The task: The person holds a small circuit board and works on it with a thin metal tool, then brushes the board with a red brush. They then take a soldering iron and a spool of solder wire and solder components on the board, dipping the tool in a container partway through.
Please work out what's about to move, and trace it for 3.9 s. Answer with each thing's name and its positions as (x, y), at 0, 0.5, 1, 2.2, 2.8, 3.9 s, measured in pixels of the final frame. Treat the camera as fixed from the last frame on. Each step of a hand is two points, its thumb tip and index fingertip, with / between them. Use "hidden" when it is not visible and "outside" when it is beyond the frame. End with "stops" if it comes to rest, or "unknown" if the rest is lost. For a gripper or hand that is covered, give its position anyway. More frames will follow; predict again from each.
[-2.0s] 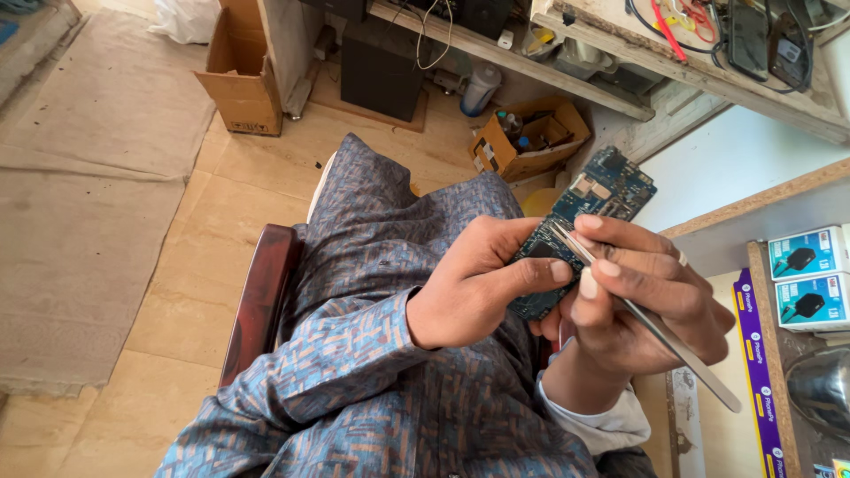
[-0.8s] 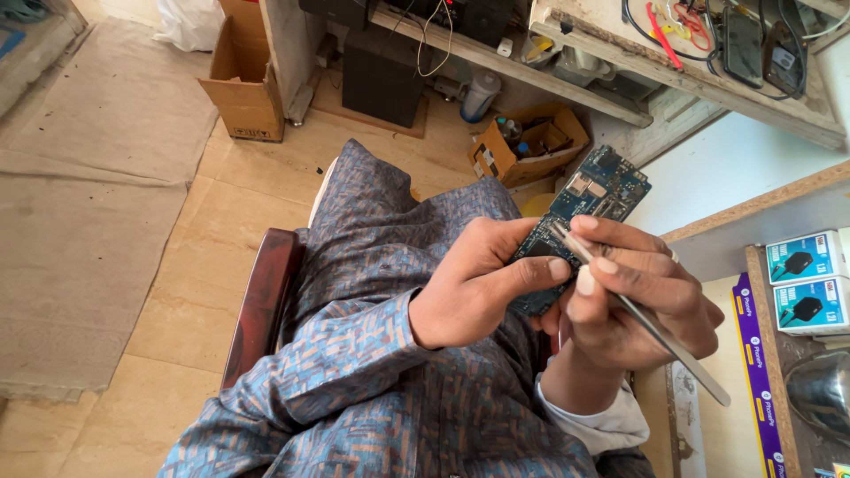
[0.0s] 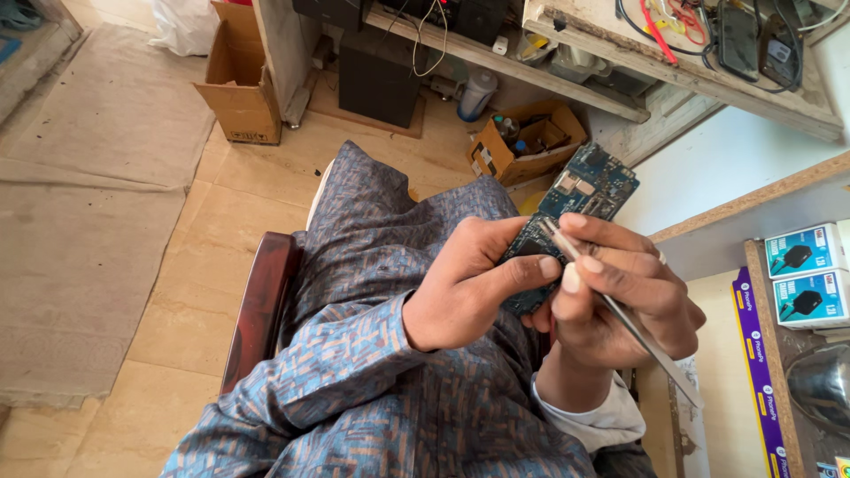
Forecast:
blue circuit board: (567, 224) (570, 228) (578, 240) (572, 228) (568, 227) (575, 229)
metal tweezers: (622, 313) (624, 314) (641, 341) (632, 317) stops
left hand: (551, 263)/(569, 267) (555, 266)/(567, 278) (555, 277)/(579, 282) (557, 265)/(567, 276) (548, 264)/(567, 271) (556, 268)/(566, 279)
right hand: (576, 279)/(597, 259) (588, 279)/(614, 265) (591, 303)/(614, 282) (576, 267)/(592, 259) (576, 269)/(596, 258) (584, 267)/(605, 260)

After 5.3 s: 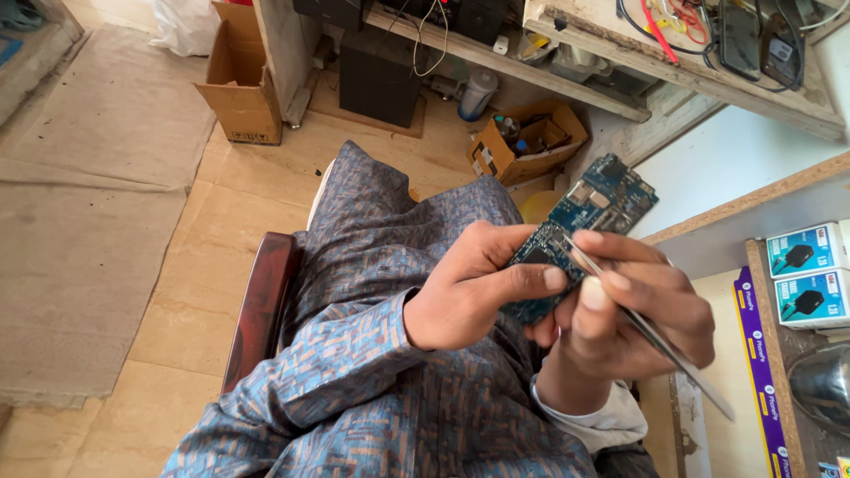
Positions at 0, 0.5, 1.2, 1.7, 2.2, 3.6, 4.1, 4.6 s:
blue circuit board: (575, 236) (590, 259) (579, 249) (576, 258) (582, 253) (472, 181) (453, 146) (465, 98)
metal tweezers: (647, 329) (667, 368) (759, 284) (567, 192) (543, 222) hidden outside outside
red brush: (657, 32) (657, 32) (657, 32) (657, 32) (657, 32) (657, 32) outside (577, 15)
left hand: (553, 274)/(573, 287) (553, 293)/(579, 302) (556, 274)/(584, 292) (550, 283)/(565, 314) (543, 276)/(559, 297) (454, 157)/(486, 171) (427, 110)/(476, 130) (431, 69)/(490, 69)
right hand: (598, 302)/(619, 275) (620, 323)/(643, 307) (732, 270)/(770, 242) (579, 262)/(585, 232) (589, 278)/(601, 245) unknown

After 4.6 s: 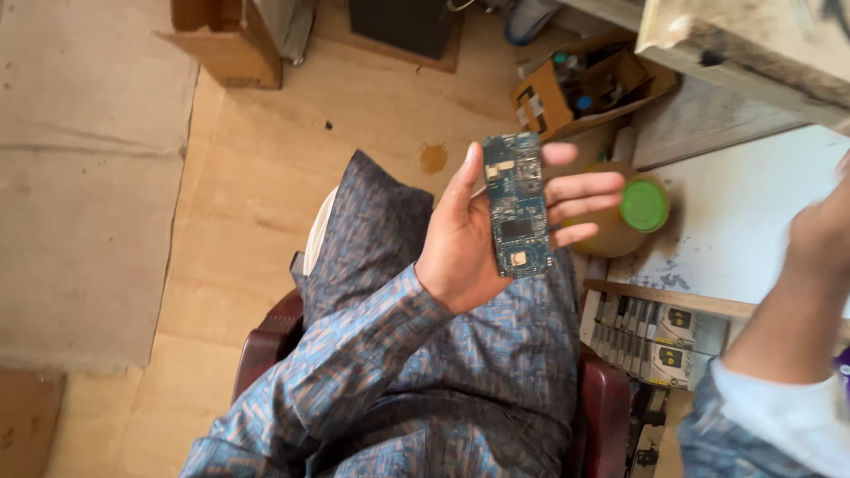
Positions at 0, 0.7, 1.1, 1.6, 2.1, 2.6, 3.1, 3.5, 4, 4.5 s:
blue circuit board: (517, 204) (521, 213) (524, 219) (534, 232) (526, 235) (551, 180) (591, 66) outside outside outside
red brush: (765, 112) (574, 208) (562, 223) (798, 216) (608, 277) (655, 230) outside outside outside outside
left hand: (465, 143)/(565, 162) (481, 153)/(551, 181) (479, 155)/(561, 182) (484, 164)/(574, 185) (465, 169)/(560, 185) (542, 203)/(551, 183) (578, 70)/(578, 83) outside outside (620, 1)/outside
right hand: (785, 168)/(785, 141) (554, 217)/(593, 198) (535, 231)/(585, 213) (827, 225)/(783, 203) (580, 294)/(571, 267) (591, 237)/(598, 219) (768, 122)/(768, 108) outside (842, 10)/outside outside

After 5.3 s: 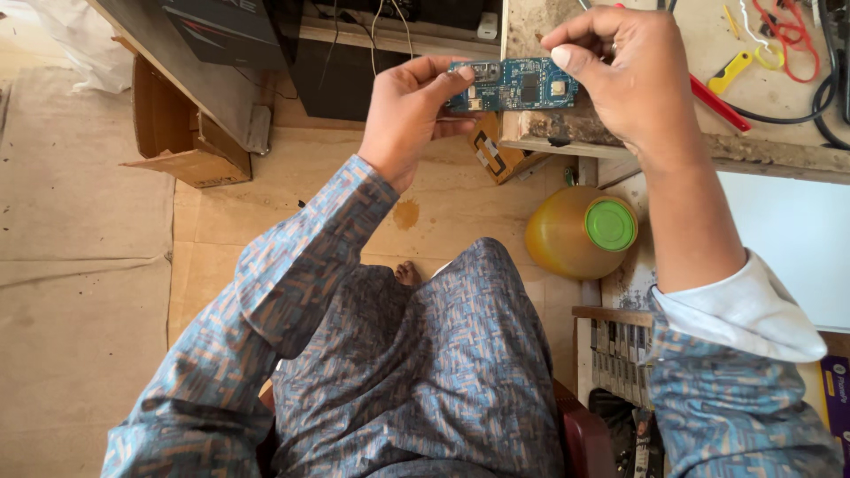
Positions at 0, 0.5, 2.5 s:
right hand: (559, 54)/(549, 41) (555, 83)/(559, 77) (560, 18)/(576, 7)

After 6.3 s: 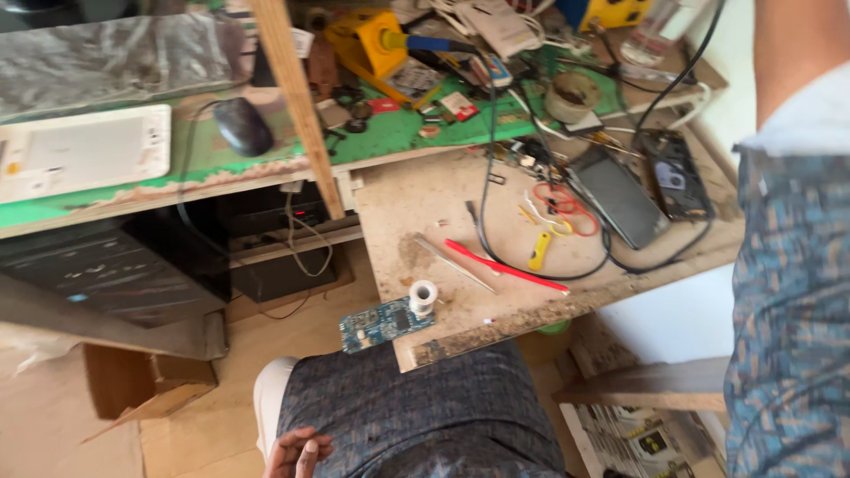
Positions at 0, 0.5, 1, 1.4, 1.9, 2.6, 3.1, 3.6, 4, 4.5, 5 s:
yellow and black hot-air soldering tool: hidden hidden (791, 116) (557, 171) (520, 316) (484, 417) outside outside outside (325, 427) (344, 411)
black smartphone: (616, 197) (616, 197) (616, 197) (616, 197) (627, 214) (689, 165) (648, 201) (632, 201) (623, 212) stops
left hand: (312, 430)/(309, 420) (365, 432)/(371, 425) (656, 263)/(616, 169) (604, 205)/(605, 183) (582, 335)/(567, 310) (559, 453)/(543, 414) outside unknown

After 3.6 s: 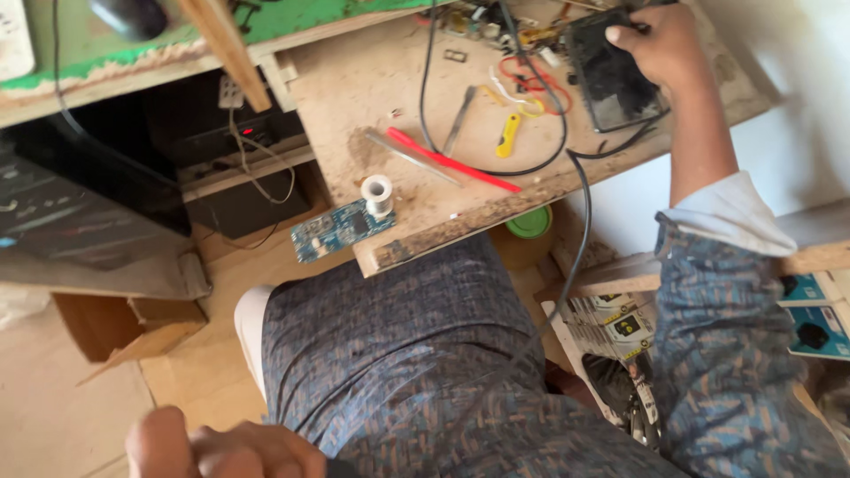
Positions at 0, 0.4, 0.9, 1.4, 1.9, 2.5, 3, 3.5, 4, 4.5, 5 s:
metal tweezers: (412, 158) (412, 158) (412, 158) (412, 158) (412, 158) (412, 158) (408, 158) (462, 130) (464, 164) (469, 140) (340, 135)
yellow and black hot-air soldering tool: (245, 427) (204, 431) (302, 343) (322, 327) (337, 301) (289, 302) (282, 278) (260, 270) (264, 279) (322, 308) (362, 284)
right hand: (595, 22)/(613, 12) (605, 103)/(616, 96) (536, 222)/(553, 216) (514, 274)/(516, 282) (549, 235)/(566, 234) (458, 185)/(464, 179) (447, 171)/(450, 164) (469, 149)/(480, 135) (457, 163)/(477, 155) (510, 128)/(486, 129) (348, 151)/(356, 160)

